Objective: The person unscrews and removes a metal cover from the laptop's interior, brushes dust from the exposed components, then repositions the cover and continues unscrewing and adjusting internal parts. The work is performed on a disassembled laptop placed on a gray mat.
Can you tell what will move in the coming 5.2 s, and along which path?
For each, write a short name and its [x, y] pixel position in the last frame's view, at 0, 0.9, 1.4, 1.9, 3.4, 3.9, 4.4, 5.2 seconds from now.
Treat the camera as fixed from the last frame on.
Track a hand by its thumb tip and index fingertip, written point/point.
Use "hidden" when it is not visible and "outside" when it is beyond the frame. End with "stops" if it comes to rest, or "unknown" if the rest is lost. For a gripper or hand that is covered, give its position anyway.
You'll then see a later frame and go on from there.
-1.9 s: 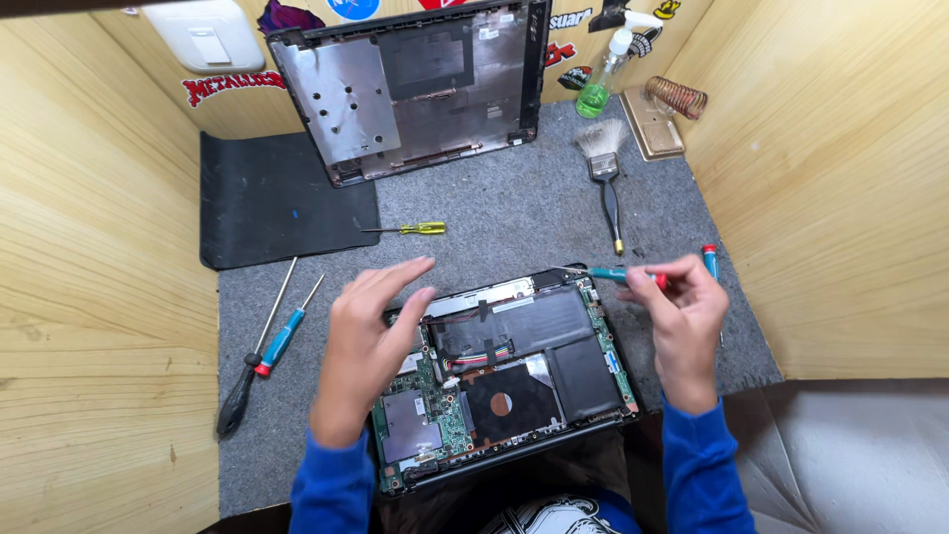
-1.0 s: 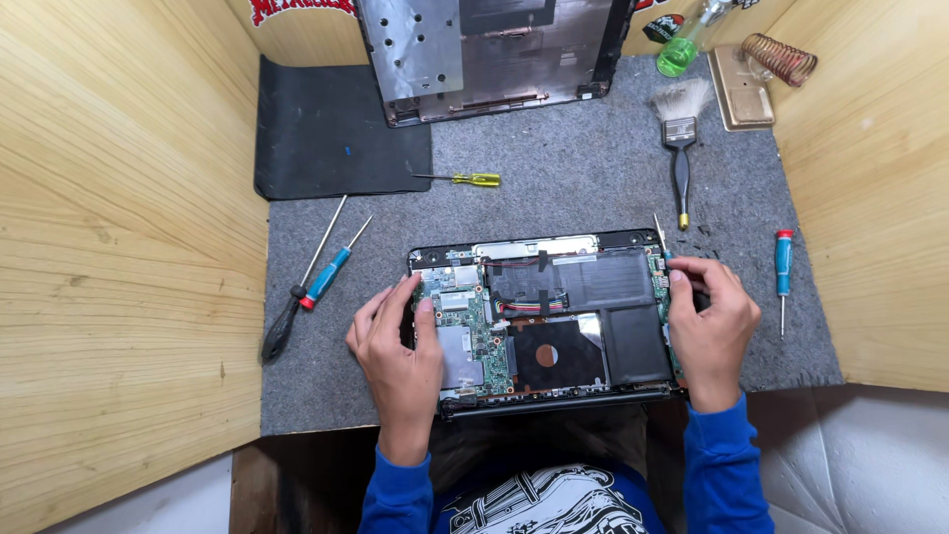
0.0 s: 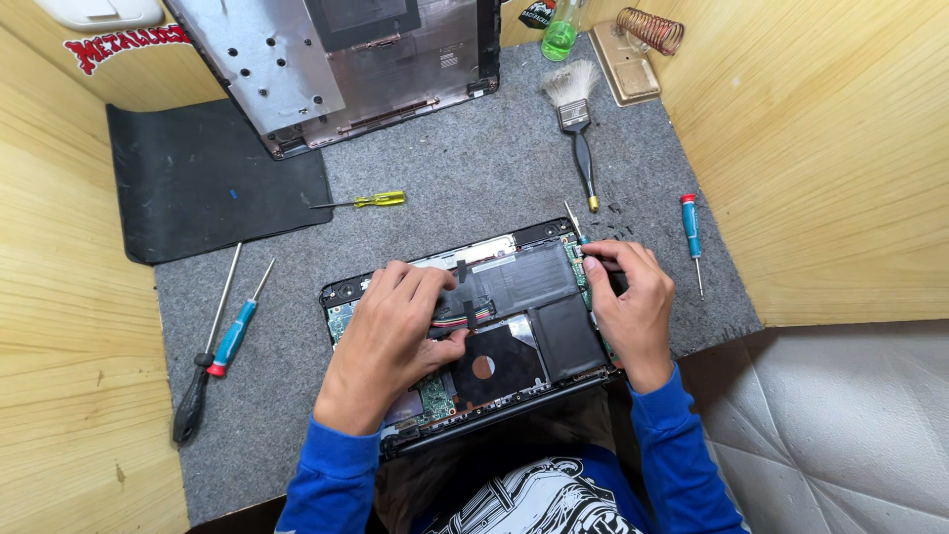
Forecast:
teal precision screwdriver with red cap: [581, 240] [591, 261] stops
left hand: [450, 330]/[452, 287] [475, 331]/[445, 298] [480, 333]/[451, 283] [478, 333]/[456, 280] [456, 305]/[468, 287] [455, 324]/[468, 292] [463, 342]/[462, 275] [465, 342]/[434, 275]
right hand: [591, 258]/[584, 252] [535, 393]/[591, 307] [550, 389]/[599, 326] [548, 394]/[602, 321] [585, 359]/[629, 323] [574, 385]/[598, 332] [578, 386]/[597, 346] [589, 386]/[608, 350]

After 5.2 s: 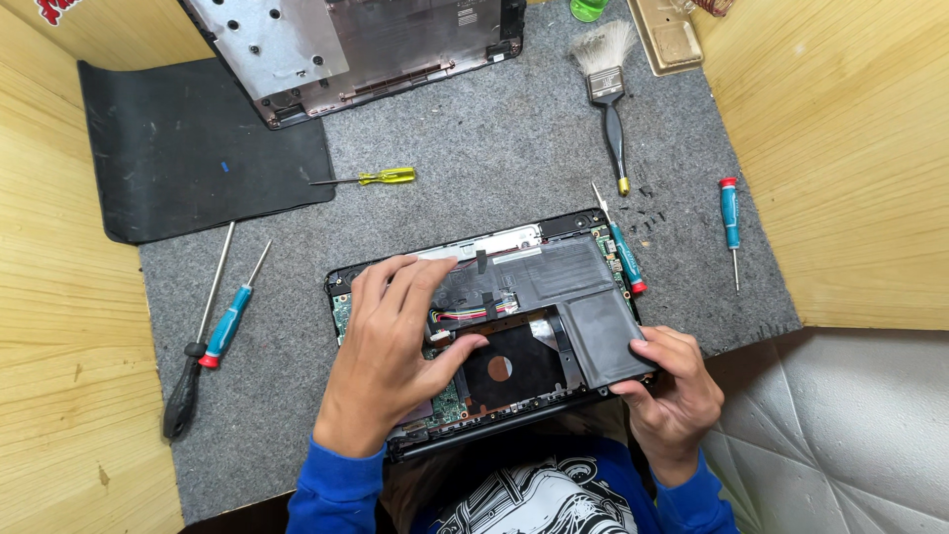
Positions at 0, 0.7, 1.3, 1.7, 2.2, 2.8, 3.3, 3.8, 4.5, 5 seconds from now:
opened laptop with exposed circuit boards: [489, 331] [489, 331] [489, 331] [489, 331] [477, 301] [477, 295] stops
flat black L-shaped laptop battery: [552, 280] [557, 283] [556, 279] [554, 279] [539, 245] [542, 231] [542, 225] [542, 224] [540, 219] [537, 213]
paintbrush with black, yellow-tipped handle: [608, 99] [643, 100] [681, 101] [619, 505] [519, 418] [503, 398] [499, 401] [534, 326] [606, 283] [565, 294]
left hand: [484, 337]/[452, 263] [482, 323]/[492, 286] [484, 318]/[488, 283] [480, 320]/[486, 284] [466, 290]/[473, 249] [469, 271]/[470, 235] [466, 261]/[467, 228] [468, 255]/[475, 227] [466, 248]/[477, 223] [466, 250]/[458, 212]
right hand: [617, 387]/[639, 348] [687, 295]/[681, 280] [705, 145]/[731, 142] outside/[705, 521] [569, 389]/[560, 375] [542, 356]/[530, 338] [531, 372]/[525, 343] [547, 340]/[511, 331] [600, 284]/[591, 282] [549, 304]/[549, 284]

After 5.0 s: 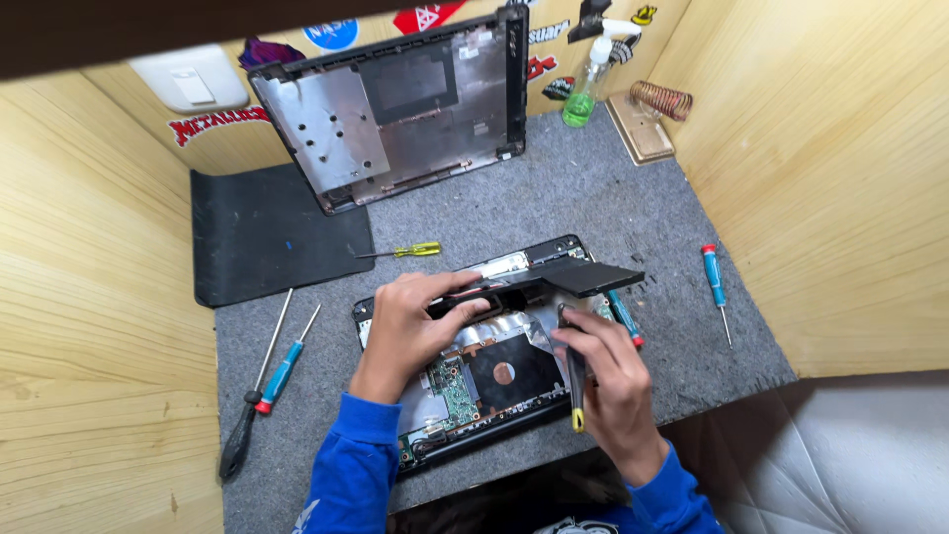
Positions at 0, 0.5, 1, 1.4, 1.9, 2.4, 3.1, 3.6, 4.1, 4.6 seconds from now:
paintbrush with black, yellow-tipped handle: [569, 341] [629, 317] [551, 334] [550, 344] [609, 297] [547, 335] [592, 326] [582, 325] [595, 366] [586, 336]
left hand: [485, 305]/[478, 275] [477, 289]/[476, 278] [477, 286]/[477, 280] [478, 281]/[480, 269] [487, 293]/[485, 283] stops
right hand: [557, 350]/[555, 332] [617, 310]/[612, 305] [547, 355]/[539, 351] [542, 355]/[539, 355] [600, 289]/[591, 290] [531, 331]/[521, 321] [592, 334]/[585, 323] [577, 333]/[572, 321] [583, 371]/[576, 361] [578, 337]/[570, 338]

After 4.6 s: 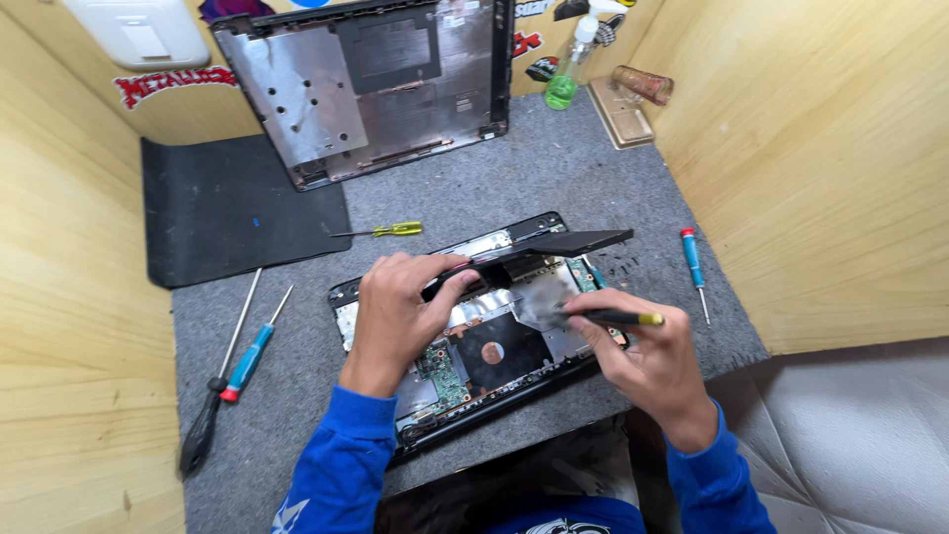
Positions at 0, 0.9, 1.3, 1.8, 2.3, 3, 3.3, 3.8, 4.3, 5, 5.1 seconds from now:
flat black L-shaped laptop battery: [532, 249] [530, 245] [528, 247] [529, 248] [528, 247] [537, 247] [539, 249] [540, 245] [545, 253] [533, 269] [531, 270]
paintbrush with black, yellow-tipped handle: [578, 313] [461, 363] [489, 368] [452, 430] [468, 416] [613, 337] [602, 291] [611, 278] [738, 326] [732, 348] [738, 342]
left hand: [470, 273]/[469, 265] [470, 274]/[467, 259] [471, 275]/[466, 264] [473, 275]/[467, 262] [472, 274]/[467, 263] [474, 278]/[470, 265] [471, 278]/[474, 267] [474, 276]/[475, 263] [480, 299]/[475, 273] [475, 316]/[473, 283] [474, 317]/[471, 282]
right hand: [570, 314]/[563, 315] [457, 373]/[449, 375] [478, 374]/[475, 368] [442, 440]/[443, 434] [456, 428]/[450, 427] [605, 335]/[595, 335] [590, 289]/[580, 286] [597, 272]/[592, 275] [725, 328]/[723, 319] [726, 343]/[730, 335] [735, 339]/[738, 333]

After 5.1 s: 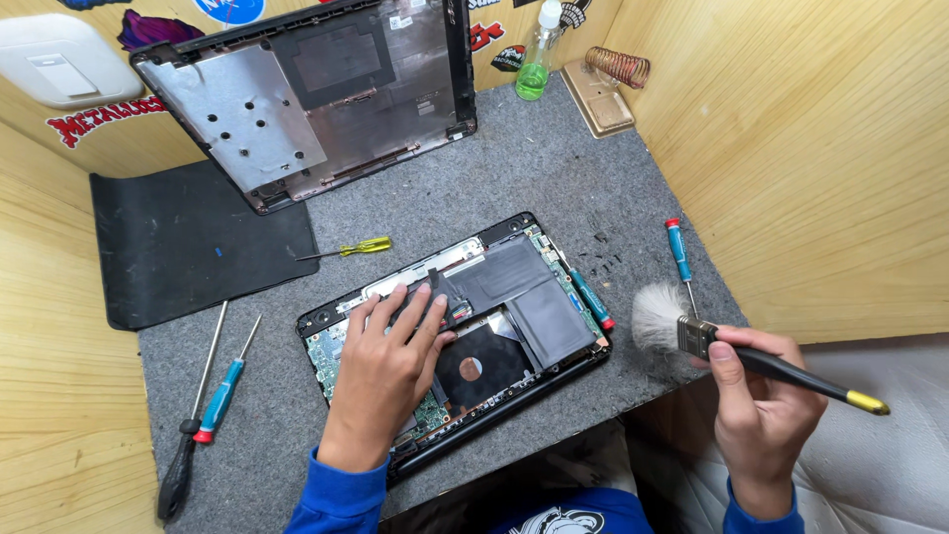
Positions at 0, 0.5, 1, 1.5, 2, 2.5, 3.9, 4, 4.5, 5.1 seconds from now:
paintbrush with black, yellow-tipped handle: [724, 346] [721, 345] [779, 370] [682, 291] [470, 324] [420, 280] [298, 277] [306, 386] [313, 420] [678, 265]
left hand: [448, 335]/[442, 300] [453, 338]/[439, 283] [505, 438]/[420, 338] [465, 429]/[388, 329] [410, 352]/[391, 276] [409, 350]/[376, 262] [139, 331]/[202, 282] [133, 335]/[195, 285] [136, 325]/[191, 287] [417, 323]/[420, 310]
right hand: [720, 342]/[724, 335] [713, 341]/[716, 334] [793, 361]/[808, 353] [669, 289]/[679, 259] [457, 325]/[468, 314] [388, 308]/[390, 280] [304, 277]/[288, 281] [306, 390]/[291, 392] [336, 409]/[315, 416] [650, 281]/[679, 274]

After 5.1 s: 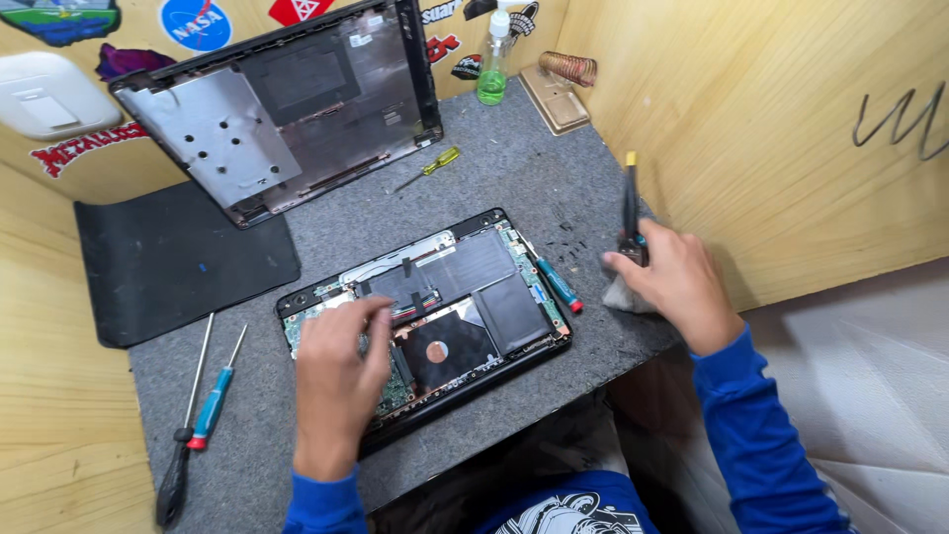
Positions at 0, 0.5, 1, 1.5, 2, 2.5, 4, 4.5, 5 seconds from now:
flat black L-shaped laptop battery: [464, 276] [461, 273] [459, 269] [446, 268] [445, 264] [442, 266] [450, 269] stops
paintbrush with black, yellow-tipped handle: [632, 240] [611, 234] stops
left hand: [387, 316]/[390, 304] [518, 348]/[512, 299] [523, 322]/[519, 300] [526, 335]/[538, 304] [526, 327]/[547, 286] [526, 329]/[538, 286] [447, 351]/[425, 327] [397, 434]/[334, 405] [351, 451]/[343, 433]
right hand: [608, 258]/[635, 249] [569, 341]/[558, 326] [549, 327]/[543, 309] [562, 326]/[545, 308] [547, 317]/[543, 310] [553, 311]/[555, 309] [553, 340]/[528, 310] [506, 348]/[511, 295] [551, 254]/[547, 225]

